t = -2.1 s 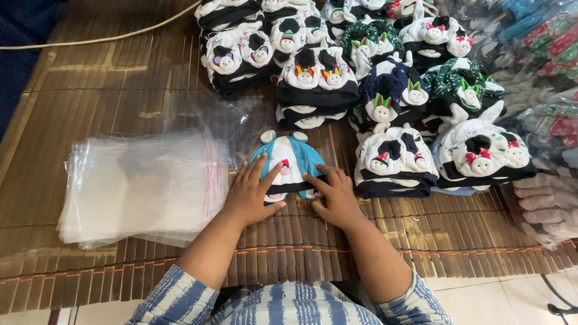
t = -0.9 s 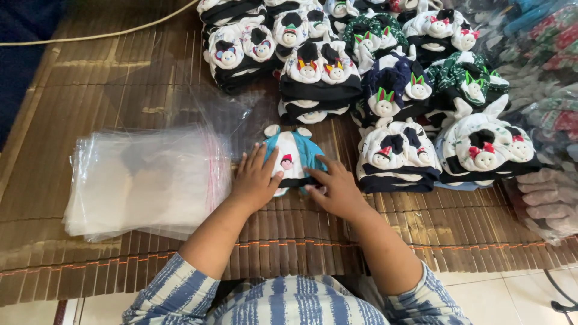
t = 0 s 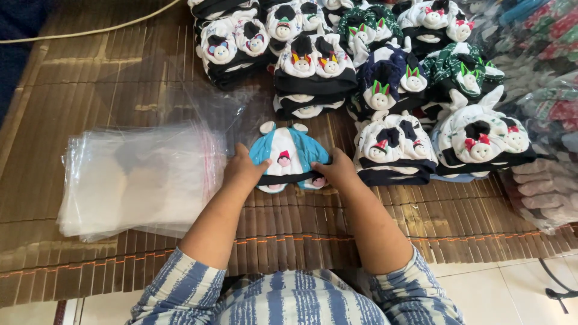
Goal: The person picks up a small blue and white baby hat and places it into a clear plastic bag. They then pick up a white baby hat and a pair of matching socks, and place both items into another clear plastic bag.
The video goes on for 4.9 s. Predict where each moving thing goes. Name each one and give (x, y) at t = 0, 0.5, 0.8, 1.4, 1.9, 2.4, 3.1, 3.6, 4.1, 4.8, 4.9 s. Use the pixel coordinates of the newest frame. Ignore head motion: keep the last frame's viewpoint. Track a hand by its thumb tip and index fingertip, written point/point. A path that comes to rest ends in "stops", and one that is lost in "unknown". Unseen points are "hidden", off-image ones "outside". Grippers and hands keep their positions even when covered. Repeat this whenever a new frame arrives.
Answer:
blue and white baby hat with matching booties: (286, 156) (284, 151) (281, 147) (283, 149) (284, 149) (286, 149) (294, 149) (304, 151) (286, 176) (289, 163) (286, 162)
clear plastic bag: (224, 115) (224, 115) (224, 115) (220, 118) (212, 125) (203, 133) (213, 130) (223, 130) (236, 135) (250, 139) (252, 141)
left hand: (266, 162)/(246, 155) (287, 156)/(270, 147) (278, 156)/(277, 152) (239, 149)/(239, 141) (194, 146)/(176, 128) (144, 156)/(97, 140) (235, 163)/(234, 161) (242, 163)/(242, 153) (252, 161)/(258, 145) (276, 169)/(278, 155) (279, 168)/(283, 155)
right hand: (312, 167)/(327, 160) (292, 162)/(302, 145) (279, 175)/(286, 143) (285, 180)/(277, 155) (286, 182)/(280, 155) (291, 177)/(287, 150) (306, 173)/(304, 147) (318, 175)/(312, 150) (311, 194)/(298, 172) (299, 183)/(314, 161) (296, 181)/(315, 163)

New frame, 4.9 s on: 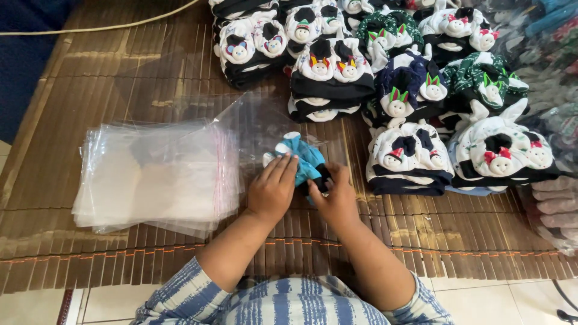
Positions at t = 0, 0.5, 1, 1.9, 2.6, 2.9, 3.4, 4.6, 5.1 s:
blue and white baby hat with matching booties: (301, 162) (294, 155) (292, 155) (285, 162) (278, 158) stops
clear plastic bag: (267, 140) (269, 142) (275, 146) (279, 151) (272, 152) (273, 153) (274, 152) (275, 153) (279, 156)
left hand: (293, 169)/(298, 156) (308, 177)/(312, 164) (308, 188)/(316, 174) (302, 192)/(307, 171) (307, 196)/(317, 177) (293, 200)/(308, 176) (290, 202)/(283, 171) (248, 173)/(226, 162) (244, 163)/(232, 155)
right hand: (309, 183)/(329, 165) (307, 181)/(323, 172) (306, 177)/(316, 178) (293, 209)/(297, 187) (282, 196)/(275, 170) (291, 207)/(278, 172) (294, 218)/(282, 190) (317, 160)/(320, 161) (320, 151)/(323, 139)

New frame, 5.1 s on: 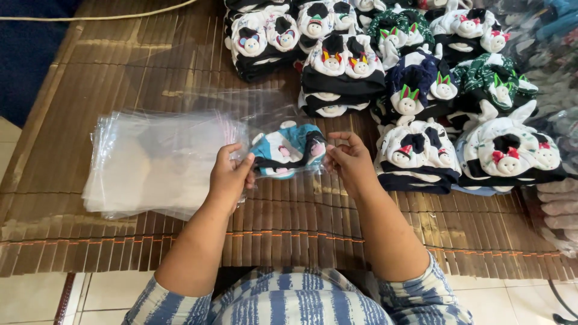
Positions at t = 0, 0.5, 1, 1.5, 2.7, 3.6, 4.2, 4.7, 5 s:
blue and white baby hat with matching booties: (286, 151) (292, 139) (293, 150) (303, 137) (305, 159) (301, 158) (296, 159) (296, 155) (299, 152)
clear plastic bag: (285, 150) (292, 141) (300, 135) (306, 126) (307, 175) (304, 174) (296, 175) (298, 173) (302, 171)
left hand: (251, 155)/(240, 147) (259, 152)/(258, 128) (253, 120)/(261, 112) (252, 114)/(268, 99) (262, 188)/(275, 189) (282, 168)/(280, 144) (289, 170)/(280, 144) (289, 171)/(279, 146) (298, 179)/(293, 148)
right hand: (328, 147)/(331, 135) (342, 142)/(334, 135) (357, 124)/(359, 120) (373, 118)/(376, 116) (362, 207)/(346, 193) (340, 171)/(339, 173) (310, 159)/(315, 137) (307, 162)/(314, 138) (333, 167)/(335, 146)

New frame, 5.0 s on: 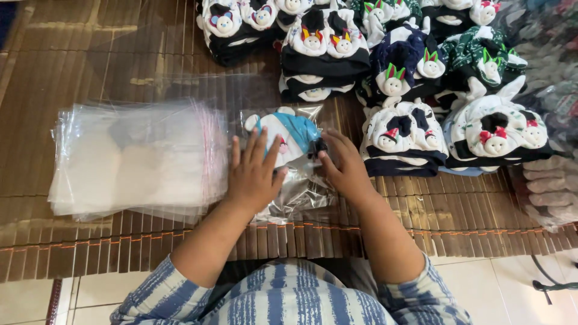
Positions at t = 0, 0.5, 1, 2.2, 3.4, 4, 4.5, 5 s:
blue and white baby hat with matching booties: (284, 141) (286, 145) (286, 145) (291, 149) (290, 151) stops
left hand: (285, 170)/(278, 137) (296, 221)/(294, 189) (296, 221)/(287, 208) (267, 123)/(268, 114) (265, 114)/(261, 117) (267, 115)/(261, 119) (254, 116)/(245, 115) (245, 153)/(237, 138)
right hand: (319, 155)/(321, 134) (338, 181)/(337, 174) (312, 233)/(306, 226) (290, 183)/(286, 165) (277, 188)/(285, 151) (270, 196)/(285, 156) (268, 196)/(280, 160) (269, 199)/(270, 166)

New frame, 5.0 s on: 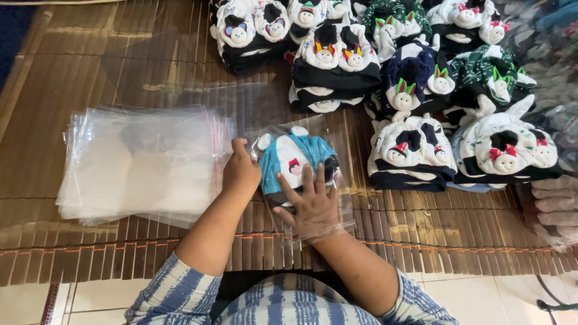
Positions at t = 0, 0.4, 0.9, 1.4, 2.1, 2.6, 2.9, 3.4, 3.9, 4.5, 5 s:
blue and white baby hat with matching booties: (295, 163) (298, 168) (298, 160) (297, 160) (294, 152) (292, 154) stops
clear plastic bag: (300, 179) (299, 181) (301, 174) (300, 175) (297, 170) (290, 172) stops
left hand: (251, 160)/(244, 145) (253, 161)/(248, 146) (260, 163)/(254, 148) (257, 170)/(253, 154) (256, 166)/(250, 150) (282, 151)/(275, 129) (293, 161)/(286, 127) (296, 163)/(281, 130) (294, 163)/(282, 129) (245, 174)/(238, 163) (252, 183)/(241, 170)
right hand: (274, 208)/(277, 175) (275, 205)/(280, 173) (275, 198)/(286, 165) (272, 214)/(270, 185) (276, 208)/(276, 176) (309, 199)/(303, 202) (296, 156)/(300, 129) (294, 160)/(301, 132) (292, 159)/(301, 132) (335, 178)/(338, 175) (334, 182)/(336, 180)

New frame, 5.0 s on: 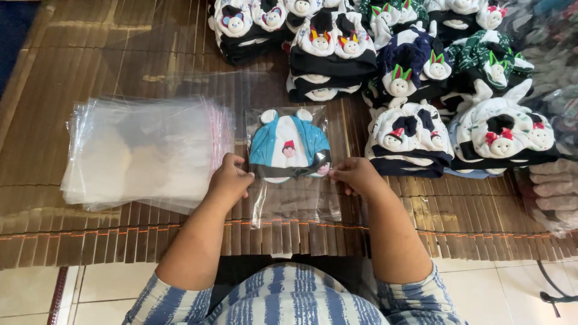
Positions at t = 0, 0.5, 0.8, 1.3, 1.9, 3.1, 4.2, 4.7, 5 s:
blue and white baby hat with matching booties: (289, 145) (289, 144) (290, 145) (292, 137) (297, 129) (296, 139) (292, 144) stops
clear plastic bag: (292, 165) (291, 164) (292, 165) (292, 148) (297, 131) (297, 139) (292, 144) stops
left hand: (251, 177)/(241, 165) (251, 181)/(243, 171) (251, 183)/(243, 170) (245, 164)/(240, 148) (249, 172)/(254, 157) (260, 162)/(257, 138) (286, 139)/(281, 113) (296, 136)/(283, 109) (295, 136)/(282, 111)
right hand: (334, 175)/(336, 173) (336, 175)/(337, 173) (337, 180)/(337, 176) (342, 162)/(341, 159) (344, 166)/(346, 161) (310, 154)/(319, 131) (294, 140)/(298, 113) stops

